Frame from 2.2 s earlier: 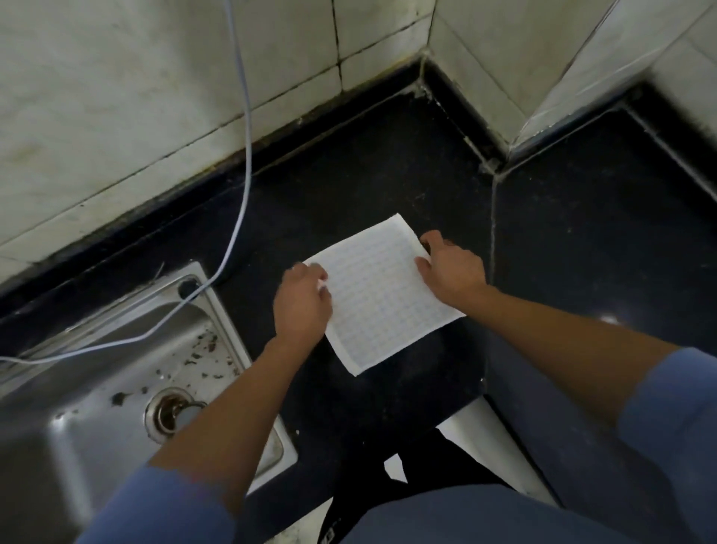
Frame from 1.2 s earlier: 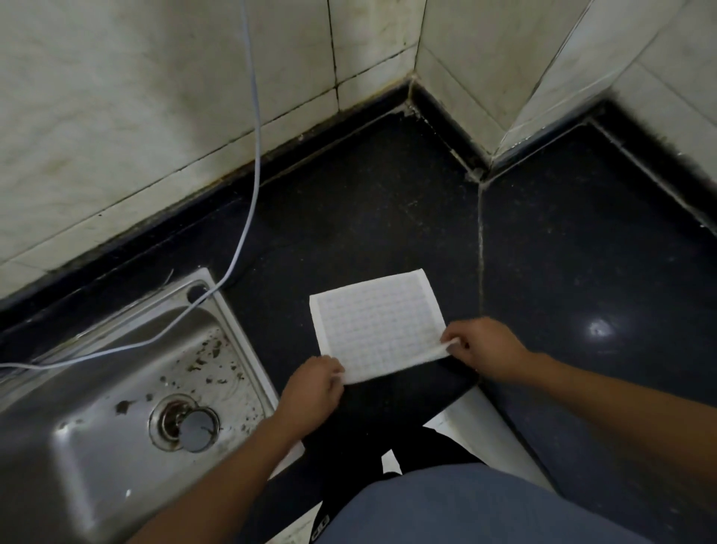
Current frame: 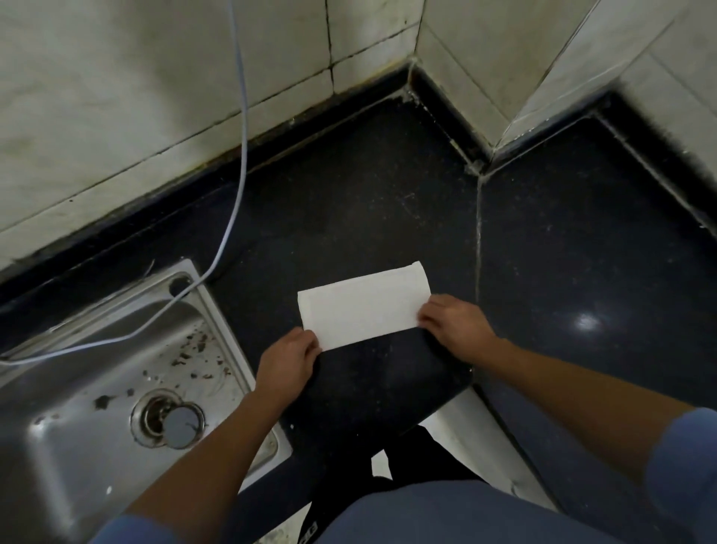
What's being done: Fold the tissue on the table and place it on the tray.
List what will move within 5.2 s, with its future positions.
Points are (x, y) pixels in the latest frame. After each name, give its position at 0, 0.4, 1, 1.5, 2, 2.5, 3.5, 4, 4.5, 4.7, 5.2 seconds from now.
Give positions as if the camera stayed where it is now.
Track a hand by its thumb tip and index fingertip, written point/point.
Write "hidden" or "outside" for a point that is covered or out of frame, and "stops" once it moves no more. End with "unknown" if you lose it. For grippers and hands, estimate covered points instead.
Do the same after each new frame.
white paper tissue: (365, 306) (366, 306) (344, 314) (339, 314) (341, 315) (338, 316) (461, 413) outside outside outside hidden
left hand: (316, 348)/(311, 351) (311, 348)/(312, 320) (274, 357)/(268, 332) (257, 375)/(253, 357) (327, 337)/(319, 296) (296, 337)/(278, 303) (341, 379)/(342, 351) outside outside outside unknown
right hand: (421, 321)/(423, 321) (419, 294)/(430, 285) (357, 308)/(361, 297) (311, 329)/(323, 319) (353, 320)/(353, 282) (327, 302)/(325, 267) (468, 392)/(472, 378) outside outside outside unknown

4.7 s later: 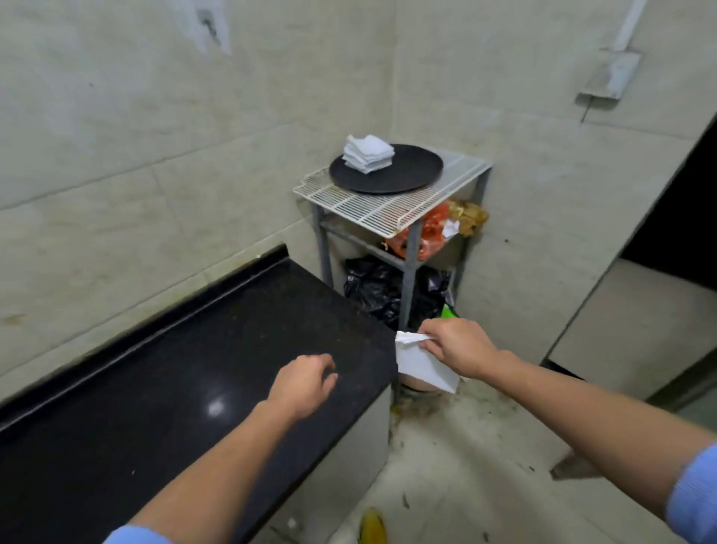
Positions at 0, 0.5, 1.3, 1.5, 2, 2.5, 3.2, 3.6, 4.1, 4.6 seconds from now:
white paper tissue: (423, 361) (443, 191) (387, 130) (373, 134) (367, 150) (370, 149) (369, 144) (369, 144) hidden hidden
left hand: (336, 371)/(333, 367) (375, 213)/(372, 214) (375, 145)/(380, 144) (365, 144)/(358, 142) (360, 157)/(351, 153) (354, 151)/(348, 152) (344, 195)/(339, 199) (299, 314)/(300, 314) outside unknown
right hand: (420, 338)/(425, 339) (446, 167)/(447, 169) (379, 117)/(378, 114) (362, 122)/(362, 119) (356, 142)/(357, 142) (353, 134)/(353, 139) (345, 144)/(336, 148) (304, 238)/(299, 243) outside unknown

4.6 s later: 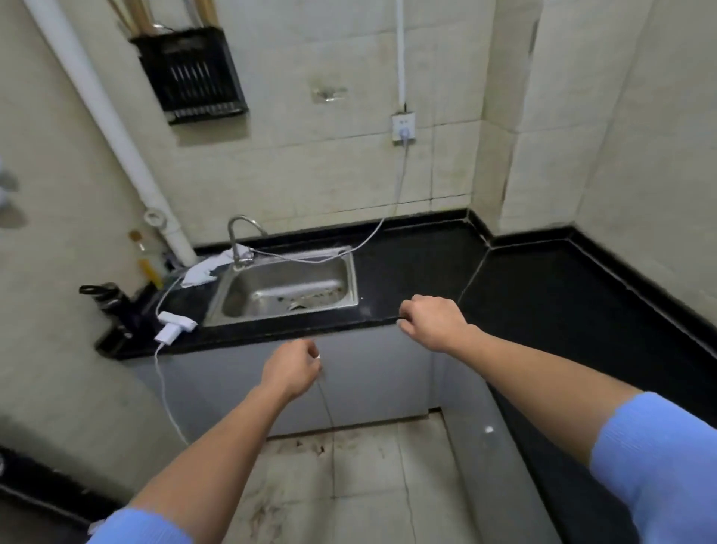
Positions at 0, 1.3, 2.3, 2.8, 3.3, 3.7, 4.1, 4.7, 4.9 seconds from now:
white paper tissue: (199, 273) (199, 273) (206, 263) (242, 265) (352, 242) (402, 264) (401, 274) (399, 262) (401, 274)
left hand: (318, 358)/(317, 357) (212, 275)/(211, 277) (205, 272)/(205, 273) (233, 258)/(234, 257) (345, 239)/(346, 236) (393, 265)/(398, 262) (394, 282)/(391, 280) (387, 256)/(389, 254) (389, 261)/(388, 258)
right hand: (397, 317)/(403, 315) (247, 251)/(252, 252) (260, 287)/(265, 289) (298, 275)/(300, 277) (389, 264)/(393, 266) (434, 277)/(438, 281) (419, 274)/(419, 269) (425, 255)/(426, 257) (435, 261)/(433, 262)

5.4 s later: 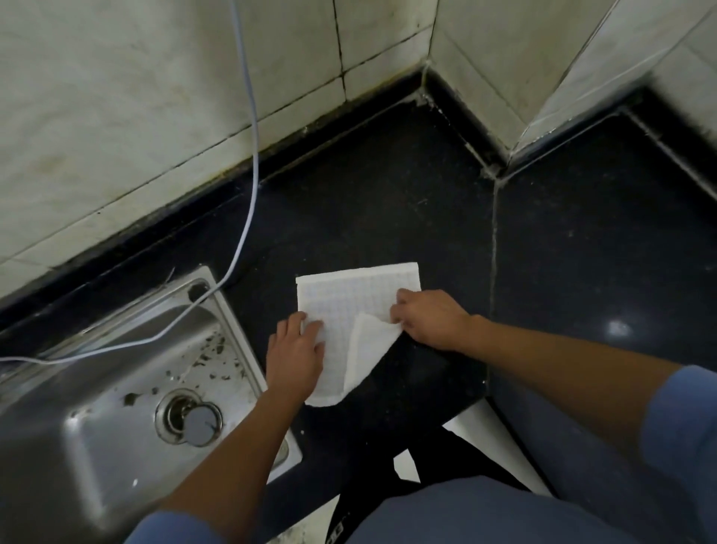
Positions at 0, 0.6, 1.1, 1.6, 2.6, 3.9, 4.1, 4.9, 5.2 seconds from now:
white paper tissue: (352, 323) (363, 341) (369, 349) (370, 340) (362, 340) (320, 354) (324, 355) (328, 357) (330, 359)
left hand: (318, 348)/(315, 330) (349, 410)/(344, 406) (337, 427)/(342, 426) (307, 328)/(310, 330) (318, 395)/(315, 397) (270, 394)/(263, 373) (313, 380)/(310, 345) (295, 419)/(285, 389) (270, 493)/(254, 465)
right hand: (410, 322)/(400, 318) (424, 423)/(418, 401) (457, 422)/(451, 414) (417, 297)/(419, 296) (424, 342)/(431, 343) (303, 361)/(316, 344) (336, 363)/(328, 331) (336, 345)/(332, 325) (326, 350)/(323, 326)

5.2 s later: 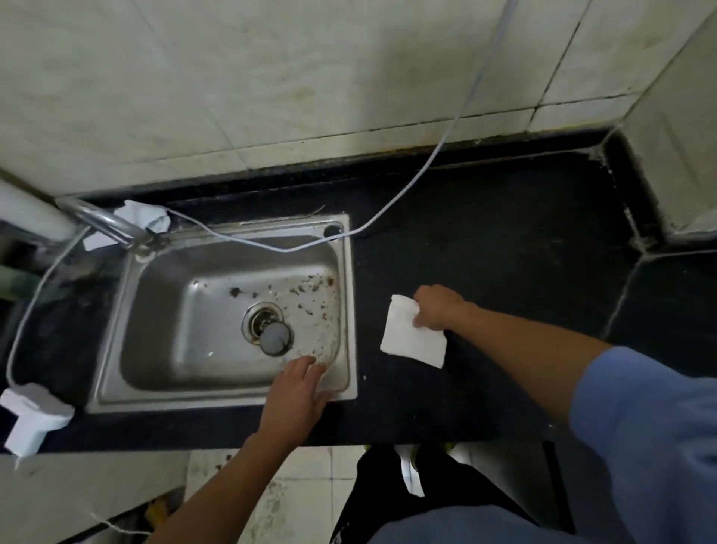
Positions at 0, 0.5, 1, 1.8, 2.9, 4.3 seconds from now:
white paper tissue: (413, 333) (442, 370) outside hidden hidden hidden
left hand: (324, 406)/(322, 378) (342, 359)/(352, 338) outside unknown
right hand: (415, 323)/(419, 304) (434, 366)/(453, 362) outside unknown

